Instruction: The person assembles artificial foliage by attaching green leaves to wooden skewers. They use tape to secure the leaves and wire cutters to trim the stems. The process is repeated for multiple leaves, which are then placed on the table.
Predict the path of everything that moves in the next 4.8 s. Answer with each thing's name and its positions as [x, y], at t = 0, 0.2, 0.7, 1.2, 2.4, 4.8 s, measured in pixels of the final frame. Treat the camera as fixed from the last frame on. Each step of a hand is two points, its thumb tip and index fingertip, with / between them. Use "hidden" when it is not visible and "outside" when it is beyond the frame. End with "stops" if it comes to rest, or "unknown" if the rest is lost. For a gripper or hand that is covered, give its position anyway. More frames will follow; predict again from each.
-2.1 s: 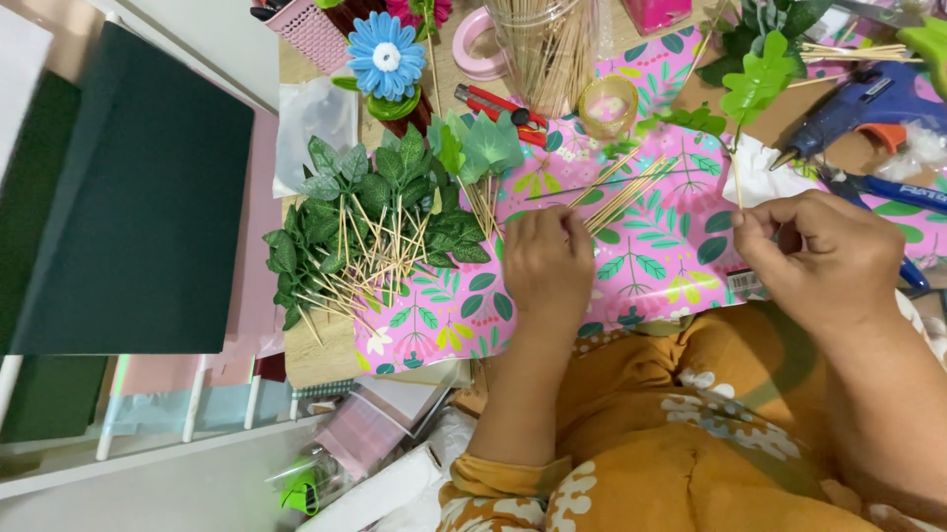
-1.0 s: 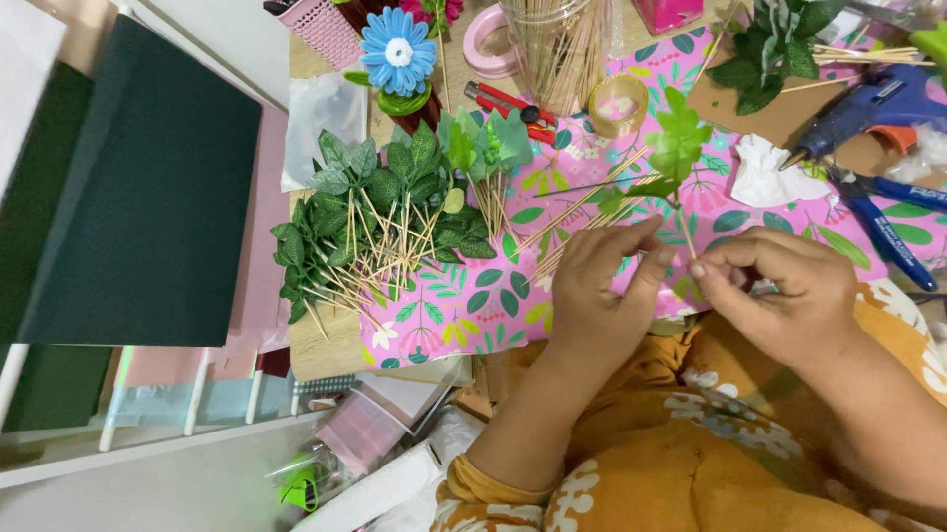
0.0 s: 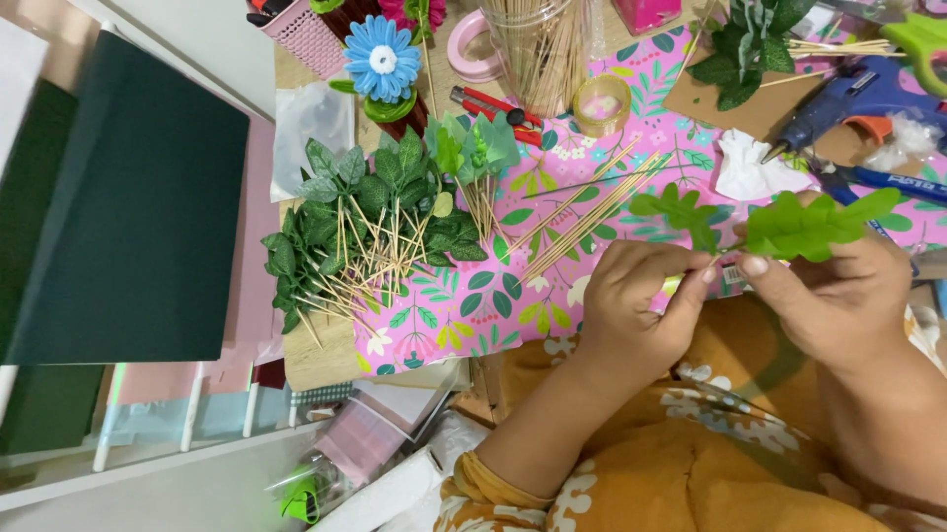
large green lobed artificial leaf: [814, 225] [825, 226] [815, 216] [810, 220] hidden [693, 183]
small green lobed artificial leaf: [676, 210] [686, 208] [685, 219] [681, 220] hidden [608, 210]
blue-handled wire cutters: [866, 188] [866, 188] [866, 188] [866, 188] [866, 188] [904, 226]
left hand: [706, 271]/[707, 260] [713, 272]/[716, 259] [713, 274]/[713, 264] [709, 281]/[711, 272] [694, 299]/[704, 289] [657, 240]/[653, 238]

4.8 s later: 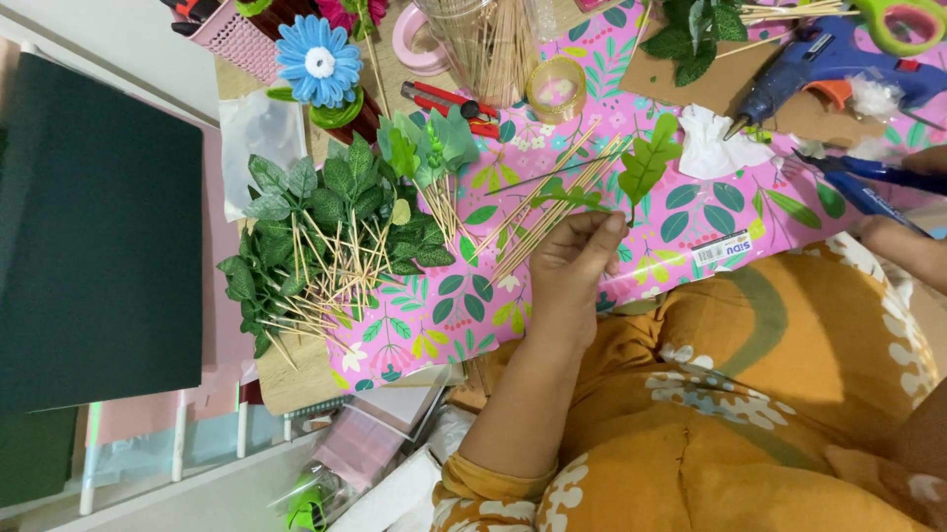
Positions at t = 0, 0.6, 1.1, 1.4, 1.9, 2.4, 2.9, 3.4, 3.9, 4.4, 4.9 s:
large green lobed artificial leaf: [648, 160] [645, 168] [637, 164] [637, 163] [645, 165] [642, 163] [636, 173] [652, 200] [679, 239] [647, 246] [616, 243]
small green lobed artificial leaf: [567, 195] [564, 207] [558, 209] [558, 208] [567, 204] [573, 215] [578, 228] [579, 214] [590, 201] [591, 189] [591, 189]
blue-handled wire cutters: [866, 180] [673, 273] [666, 264] [669, 266] [669, 262] [663, 259] [658, 254] [656, 251] [682, 227] [669, 229] [691, 238]
left hand: [618, 222]/[615, 220] [612, 227]/[604, 232] [608, 225]/[603, 227] [608, 224]/[604, 225] [612, 222]/[606, 227] [620, 228]/[613, 238] [619, 234]/[610, 268] [616, 228]/[601, 254] [598, 237]/[592, 242] [659, 253]/[639, 221] [634, 240]/[636, 218]
right hand: [866, 221]/[907, 169] [716, 296]/[664, 255] [696, 283]/[662, 273] [698, 282]/[661, 301] [674, 287]/[655, 260] [674, 281]/[652, 267] [673, 274]/[661, 279] [670, 266]/[670, 289] [694, 249]/[702, 274] [676, 241]/[691, 285] [700, 262]/[673, 236]

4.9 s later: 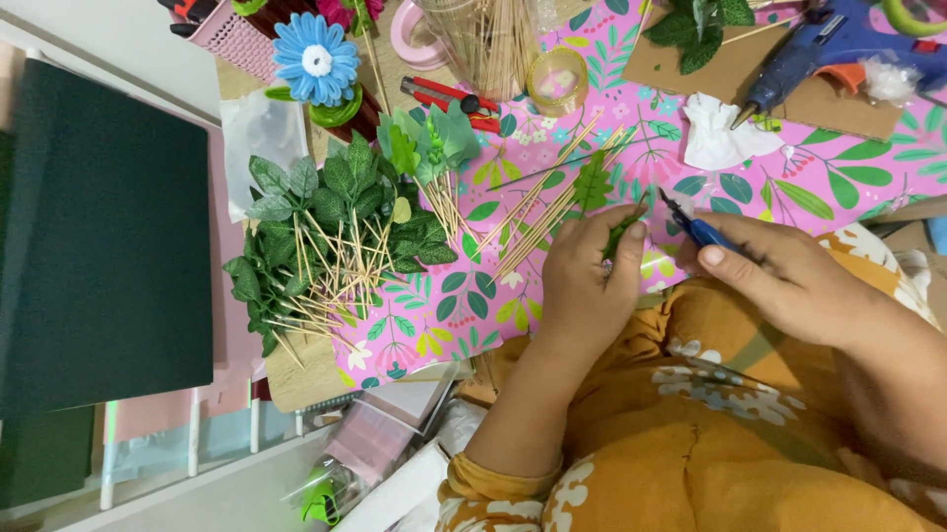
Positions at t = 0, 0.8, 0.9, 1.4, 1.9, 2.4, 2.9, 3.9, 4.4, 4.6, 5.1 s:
large green lobed artificial leaf: [618, 236] [619, 249] [619, 249] [598, 242] [579, 237] stops
blue-handled wire cutters: [697, 229] [692, 242] [692, 242] [719, 206] [683, 234] [697, 254] [710, 269] [720, 286] [717, 298] [730, 291] [736, 298]
crumpled scrap of clear tape: hidden hidden hidden hidden [690, 194] [711, 226] [745, 213] [767, 204] [816, 154] [834, 136] [876, 94]
left hand: [638, 233]/[639, 209] [632, 237]/[641, 217] [631, 237]/[641, 216] [589, 212]/[588, 194] [686, 246]/[691, 233] [690, 261]/[689, 284] [709, 280]/[697, 291] [717, 294]/[712, 310] [715, 304]/[694, 329] [724, 299]/[701, 327] [733, 306]/[723, 329]
right hand: [707, 254]/[679, 227] [695, 269]/[675, 236] [697, 265]/[679, 244] [705, 227]/[741, 190] [692, 253]/[706, 201] [732, 240]/[738, 218] [764, 221]/[753, 214] [762, 232]/[772, 212] unknown

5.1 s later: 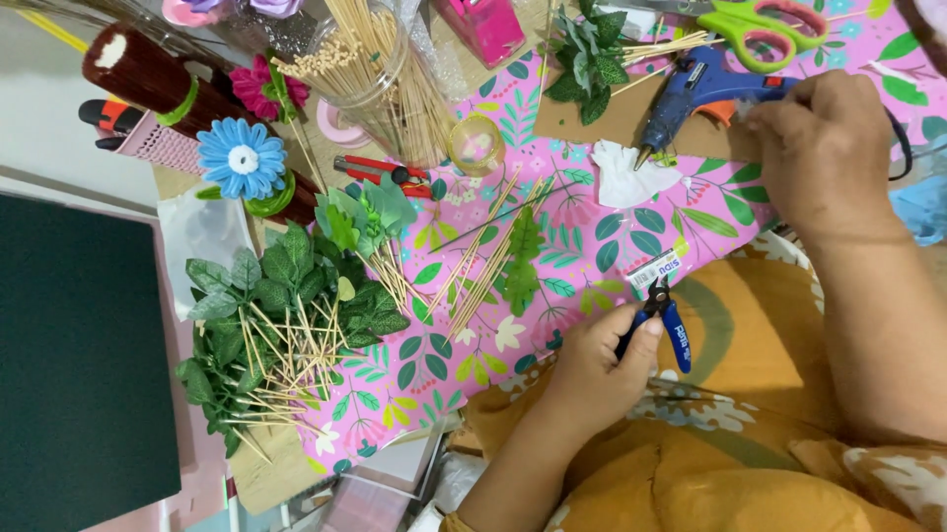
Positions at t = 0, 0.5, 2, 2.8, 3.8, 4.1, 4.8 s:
large green lobed artificial leaf: [518, 284] [518, 284] [518, 284] [518, 284] [518, 284] [504, 284] [541, 310]
blue-handled wire cutters: [657, 316] [667, 317] [667, 318] [663, 317] [654, 191] [644, 190] [627, 196]
left hand: [655, 325]/[654, 347] [664, 326]/[668, 341] [666, 329]/[676, 330] [660, 326]/[665, 343] [465, 295]/[461, 281] [513, 302]/[491, 284] [513, 328]/[532, 315]
right hand: [755, 111]/[761, 111] [749, 124]/[755, 129] [772, 108]/[796, 93] [776, 113]/[796, 113] [698, 173]/[691, 153] [682, 166]/[683, 138] [561, 289]/[551, 280]

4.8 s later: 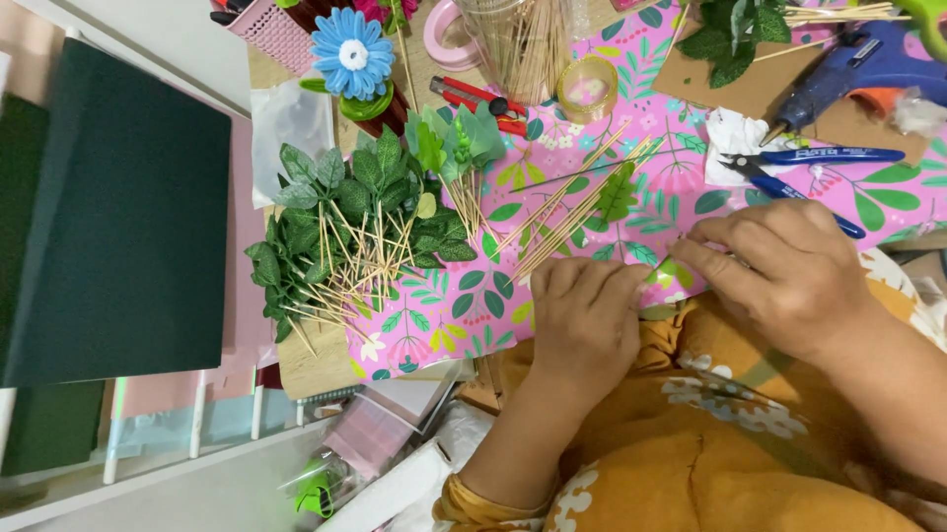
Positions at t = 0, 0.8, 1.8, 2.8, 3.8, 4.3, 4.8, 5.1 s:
large green lobed artificial leaf: [658, 269] [726, 189] [722, 197] [775, 202] [785, 197] [744, 221] [732, 213] [711, 214]
thin wooden skewer: hidden hidden [597, 220] [674, 261] [723, 284] [703, 309] [708, 272] [708, 274]
left hand: [618, 283]/[646, 273] [537, 227]/[539, 226] [614, 236]/[612, 236] [647, 254]/[630, 252] [716, 300]/[712, 272] [714, 291]/[715, 274] [710, 282]/[720, 270] [709, 282]/[716, 276]
right hand: [686, 252]/[678, 239] [742, 210]/[758, 216] [731, 219]/[747, 220] [755, 243]/[760, 241] [749, 246]/[746, 241] [736, 259]/[742, 276] [729, 259]/[726, 257] [722, 262]/[722, 266]

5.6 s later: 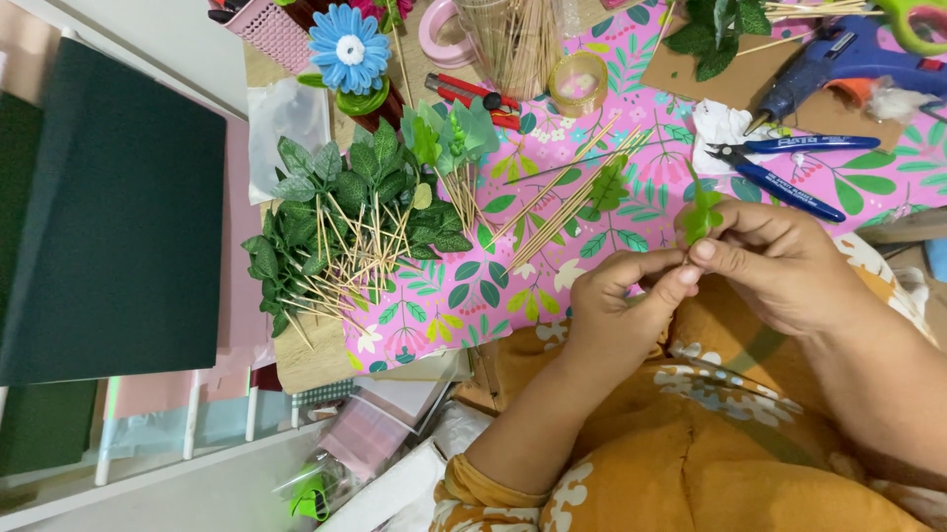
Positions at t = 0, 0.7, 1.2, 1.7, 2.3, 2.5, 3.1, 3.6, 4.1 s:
large green lobed artificial leaf: [700, 211] [707, 215] [714, 212] [699, 217] [680, 228] [657, 218] [583, 198] [566, 206] [567, 215]
thin wooden skewer: [685, 263] [676, 265] [683, 261] [671, 272] [649, 292] [634, 288] [591, 275] [571, 277] [568, 286]
left hand: [688, 272]/[692, 258] [674, 269]/[674, 271] [679, 268]/[679, 262] [665, 266]/[661, 261] [647, 275]/[644, 274] [634, 269]/[631, 266] [582, 251]/[582, 255] [562, 254]/[560, 255] [563, 263]/[562, 264]
right hand: [699, 252]/[693, 249] [693, 265]/[684, 252] [694, 260]/[683, 256] [680, 271]/[673, 262] [677, 267]/[673, 277] [680, 260]/[677, 257] outside outside outside

